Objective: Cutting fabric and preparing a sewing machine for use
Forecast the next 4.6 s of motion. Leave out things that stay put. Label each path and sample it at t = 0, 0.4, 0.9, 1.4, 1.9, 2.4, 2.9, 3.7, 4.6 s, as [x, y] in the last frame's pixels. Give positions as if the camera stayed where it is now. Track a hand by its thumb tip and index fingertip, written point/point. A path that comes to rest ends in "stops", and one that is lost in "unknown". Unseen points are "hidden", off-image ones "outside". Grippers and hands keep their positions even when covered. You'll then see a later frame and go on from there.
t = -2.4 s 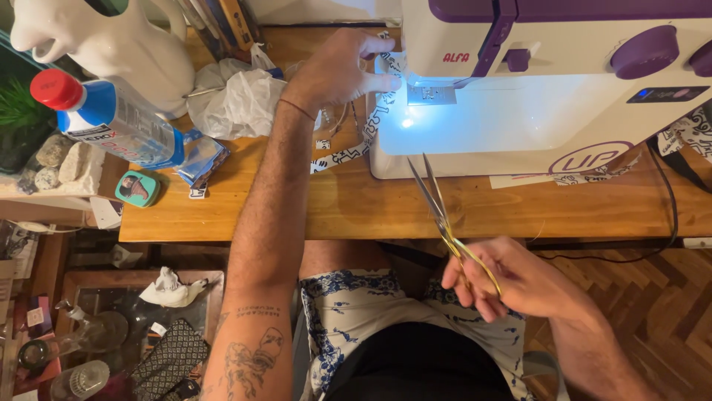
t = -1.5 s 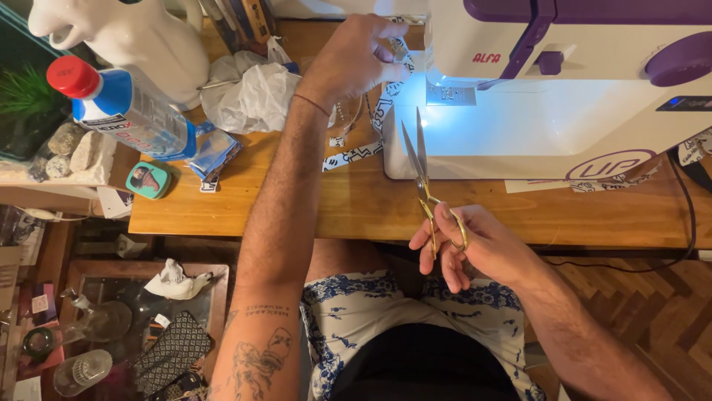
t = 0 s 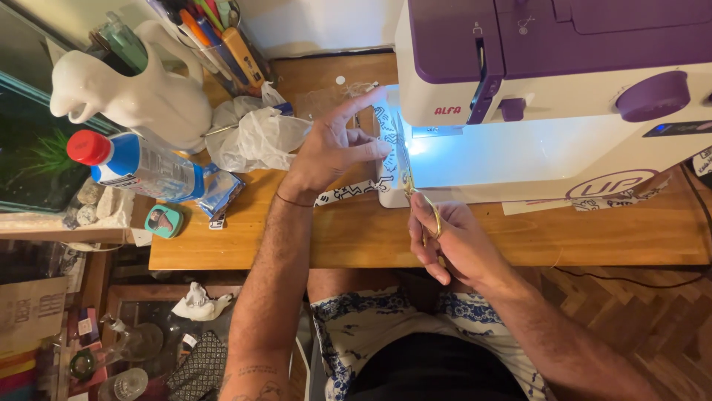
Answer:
gold-handled scissors: [409, 187] [408, 189] [454, 245] [481, 210] [460, 196] [465, 206] [492, 251] [523, 246] [512, 305]
printed fabric strip with red hearts: [387, 167] [386, 167] [372, 176] [425, 254] [436, 286] [443, 292] [453, 291] [459, 290] [452, 326]
left hand: [394, 151]/[380, 87] [392, 151]/[379, 86] [371, 204]/[358, 137] [409, 280]/[404, 224] [434, 293]/[447, 272] [439, 290]/[456, 276] [449, 300]/[442, 298] [460, 309]/[455, 288] [459, 329]/[465, 315]
right hand: [413, 195]/[414, 245] [412, 194]/[418, 246] [427, 306]/[429, 301] [431, 254]/[438, 249] [444, 256]/[447, 257] [451, 270]/[451, 268] [460, 298]/[467, 291] [479, 289]/[480, 296] [490, 357]/[560, 319]

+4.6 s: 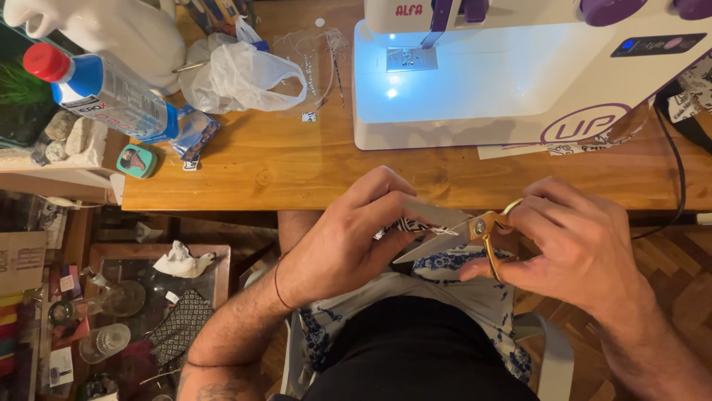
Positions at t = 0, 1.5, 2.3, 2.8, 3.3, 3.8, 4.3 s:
gold-handled scissors: [478, 227] [466, 158] [425, 249] [509, 212] [476, 206] [473, 209] [468, 210]
printed fabric strip with red hearts: [409, 226] [403, 207] [417, 183] [430, 183] [436, 190] stops
left hand: [416, 228]/[423, 216] [412, 204]/[412, 198] [408, 182]/[413, 210] [426, 203]/[440, 200] [435, 208]/[439, 197] [438, 206]/[446, 201] [438, 207]/[444, 201]
right hand: [454, 278]/[524, 238] [425, 214]/[429, 208] [414, 229]/[420, 213] [460, 235]/[489, 215] [459, 210]/[488, 225] [448, 211]/[480, 228] [438, 218]/[473, 233]

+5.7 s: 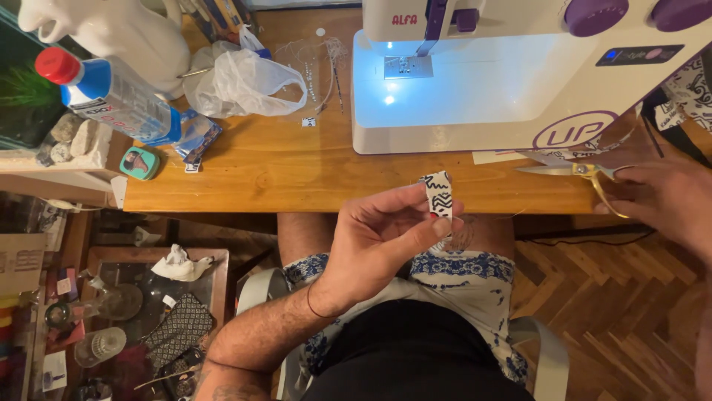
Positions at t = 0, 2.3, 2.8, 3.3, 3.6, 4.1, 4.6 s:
printed fabric strip with red hearts: [439, 197] [403, 204] stops
black-and-white printed fabric strip: hidden [705, 116] [705, 116] [705, 116] [682, 135] outside [664, 386]
narrow printed fabric scrap: [578, 153] [578, 153] [578, 153] [578, 153] [578, 153] [604, 104] outside
right hand: [604, 207]/[620, 190] [548, 329]/[558, 309] [556, 335]/[565, 309] [623, 171]/[602, 146] outside outside outside

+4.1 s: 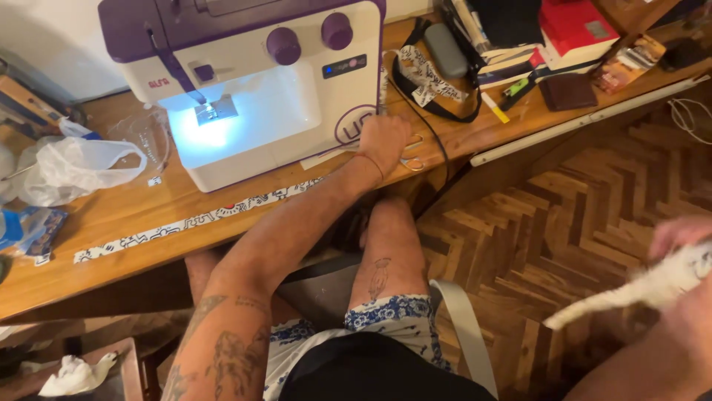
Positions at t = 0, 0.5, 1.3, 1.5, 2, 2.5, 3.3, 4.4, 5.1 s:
black-and-white printed fabric strip: [634, 290] [487, 273] [404, 239] [374, 252] [333, 276] [323, 275] [318, 279] [323, 266] [320, 252]
narrow printed fabric scrap: [383, 95] [423, 76] hidden hidden hidden hidden hidden hidden hidden
left hand: [396, 128]/[400, 129] [416, 81]/[415, 77] [352, 252]/[351, 219] [335, 276]/[328, 247] [294, 296]/[258, 286] [293, 291]/[252, 261] [284, 290]/[256, 268] [291, 279]/[284, 242] [299, 279]/[261, 252]
right hand: [635, 275]/[680, 244] [500, 239]/[496, 229] [410, 231]/[413, 227] [371, 247]/[384, 244] [321, 291]/[307, 281] [291, 299]/[290, 293] [295, 300]/[296, 291] [301, 286]/[305, 277] [306, 267]/[310, 254]

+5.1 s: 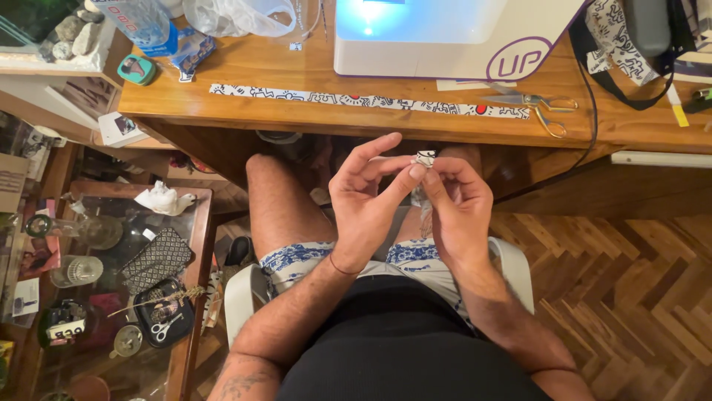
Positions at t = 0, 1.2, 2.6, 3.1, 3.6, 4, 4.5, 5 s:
black-and-white printed fabric strip: [423, 173] [406, 170] [434, 176] [446, 157] [404, 101] [358, 17] [282, 51] [286, 38]
left hand: [424, 172]/[398, 132] [406, 163]/[384, 147] [432, 185]/[414, 169] [436, 190]/[433, 163] [397, 104]/[398, 94] [351, 3]/[349, 16] [343, 15]/[348, 25] outside/[346, 11]
right hand: [422, 171]/[430, 161] [402, 191]/[408, 187] [446, 147]/[447, 146] [471, 105]/[473, 104] [429, 76]/[433, 79] [378, 19]/[384, 18] [378, 17]/[381, 8] [378, 24]/[388, 23]

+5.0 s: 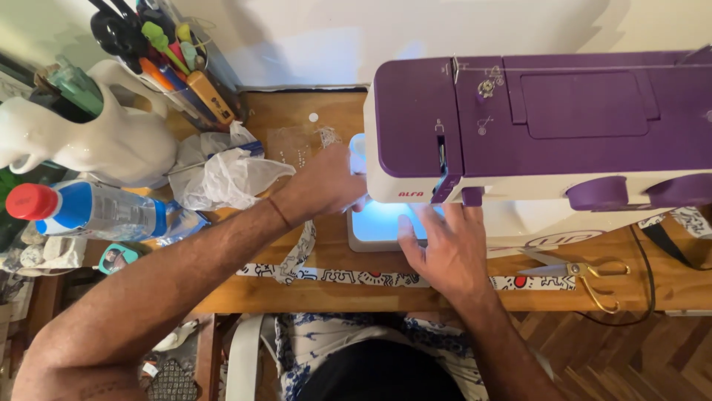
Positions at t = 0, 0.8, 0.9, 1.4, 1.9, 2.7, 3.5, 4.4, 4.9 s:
black-and-white printed fabric strip: [300, 247] [308, 249] [308, 249] [310, 243] [312, 240] [315, 243] [319, 250] [318, 244] [314, 243]
right hand: [406, 222]/[417, 218] [406, 219]/[414, 203] [406, 218]/[410, 203] [406, 217]/[410, 203] [406, 216]/[409, 199] [407, 218]/[411, 201] [409, 218]/[410, 199] [464, 239]/[497, 215] [452, 232]/[491, 208]

